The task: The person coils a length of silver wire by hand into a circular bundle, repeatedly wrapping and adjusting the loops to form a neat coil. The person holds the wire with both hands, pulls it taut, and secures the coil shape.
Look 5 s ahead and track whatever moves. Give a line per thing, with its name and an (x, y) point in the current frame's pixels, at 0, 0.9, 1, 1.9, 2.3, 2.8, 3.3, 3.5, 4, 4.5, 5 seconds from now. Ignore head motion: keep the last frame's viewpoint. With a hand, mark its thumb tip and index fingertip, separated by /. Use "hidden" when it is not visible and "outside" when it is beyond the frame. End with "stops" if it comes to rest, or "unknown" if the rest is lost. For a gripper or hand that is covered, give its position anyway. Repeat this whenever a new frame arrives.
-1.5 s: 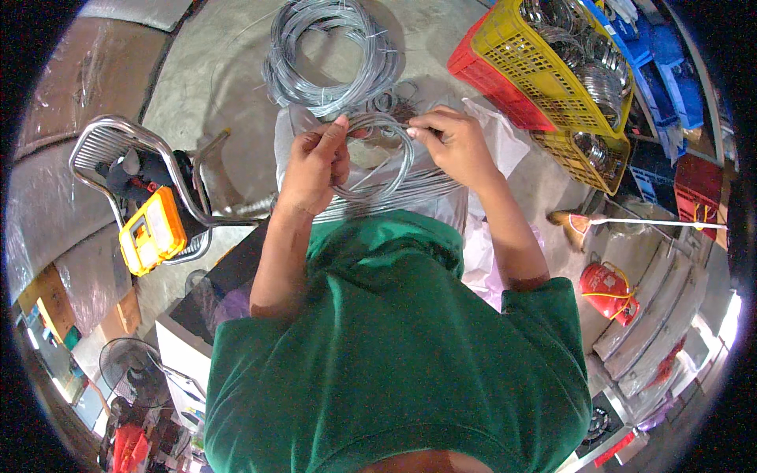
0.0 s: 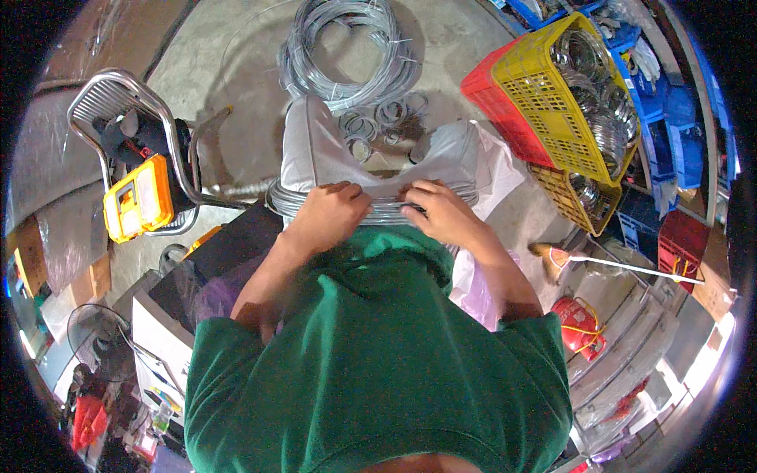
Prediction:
length of silver wire strands: hidden (396, 157) (434, 188) (391, 142) (370, 160) (365, 156) (399, 37) outside (424, 37) (276, 139) (375, 54)
left hand: (368, 213)/(360, 204) (370, 165)/(347, 154) (408, 192)/(389, 178) (305, 87)/(308, 75) (330, 115)/(310, 65) (321, 106)/(311, 74) (310, 68)/(312, 68) (333, 75)/(345, 82) (363, 173)/(401, 171) (134, 151)/(163, 152) (356, 100)/(356, 81)
right hand: (405, 214)/(406, 201) (565, 219)/(576, 188) (537, 231)/(554, 175) (466, 190)/(462, 188) (424, 209)/(422, 213) (419, 209)/(414, 195) (507, 42)/(499, 27) outside outside (352, 161)/(347, 151) (404, 80)/(402, 70)

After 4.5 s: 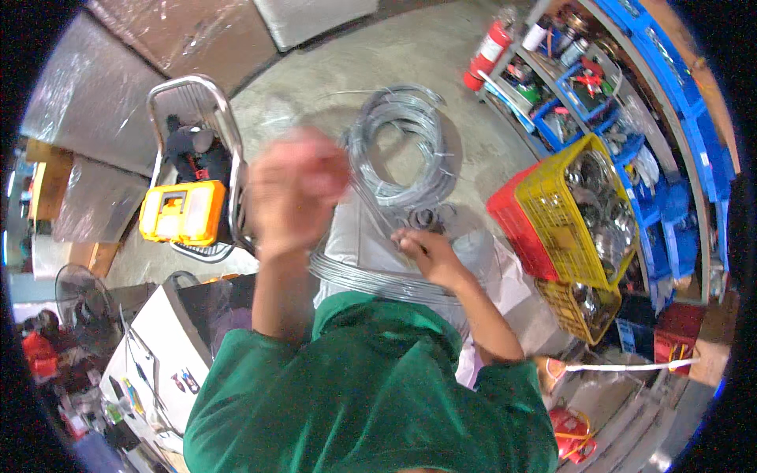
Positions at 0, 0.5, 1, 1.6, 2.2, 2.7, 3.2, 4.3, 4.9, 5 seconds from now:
length of silver wire strands: (369, 203) (442, 163) (410, 95) (466, 169) (363, 74) (425, 201) (342, 109) (353, 159) (425, 191) (421, 188)
left hand: (303, 157)/(321, 171) (422, 195)/(425, 181) (438, 170)/(427, 156) (402, 190)/(385, 231) (308, 77)/(327, 145) (434, 191)/(414, 187) (363, 153)/(331, 161) (263, 125)/(267, 148) (365, 162)/(368, 203) (358, 158)/(365, 198)
right hand: (405, 242)/(400, 234) (457, 187)/(457, 179) (461, 140)/(464, 124) (548, 131)/(541, 115) (395, 186)/(386, 191) (419, 220)/(424, 209) (498, 169)/(504, 158) (529, 176)/(521, 188) (471, 183)/(463, 180) (465, 191)/(451, 187)

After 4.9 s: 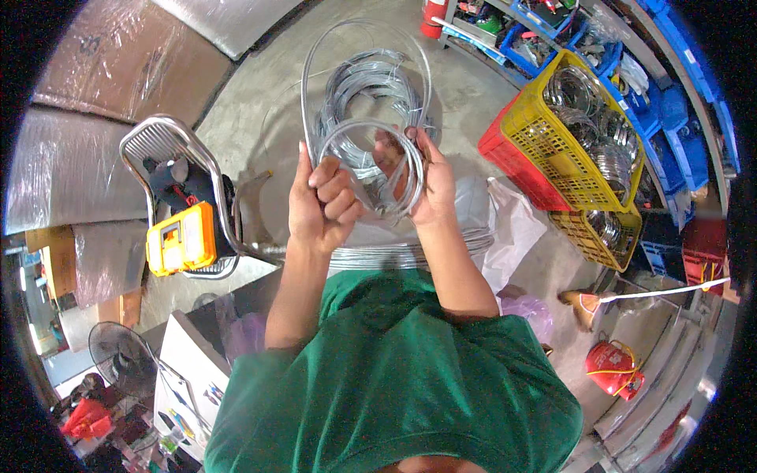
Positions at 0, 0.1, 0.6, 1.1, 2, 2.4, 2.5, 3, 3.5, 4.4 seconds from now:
length of silver wire strands: (369, 154) (367, 152) (378, 144) (265, 108) (372, 123) (370, 130) (363, 128) (314, 83) (354, 116) (314, 122)
left hand: (298, 146)/(309, 185) (293, 144)/(308, 181) (324, 137)/(341, 178) (195, 98)/(208, 128) (302, 121)/(321, 158) (309, 122)/(332, 157) (295, 118)/(320, 149) (249, 82)/(269, 107) (274, 117)/(299, 146) (254, 130)/(281, 148)
right hand: (423, 130)/(409, 131) (420, 141)/(400, 142) (395, 165)/(387, 163) (485, 197)/(484, 194) (415, 149)/(397, 147) (390, 172)/(375, 173) (404, 179)/(390, 181) (441, 248)/(443, 240) (425, 139)/(413, 126) (393, 140)/(395, 123)

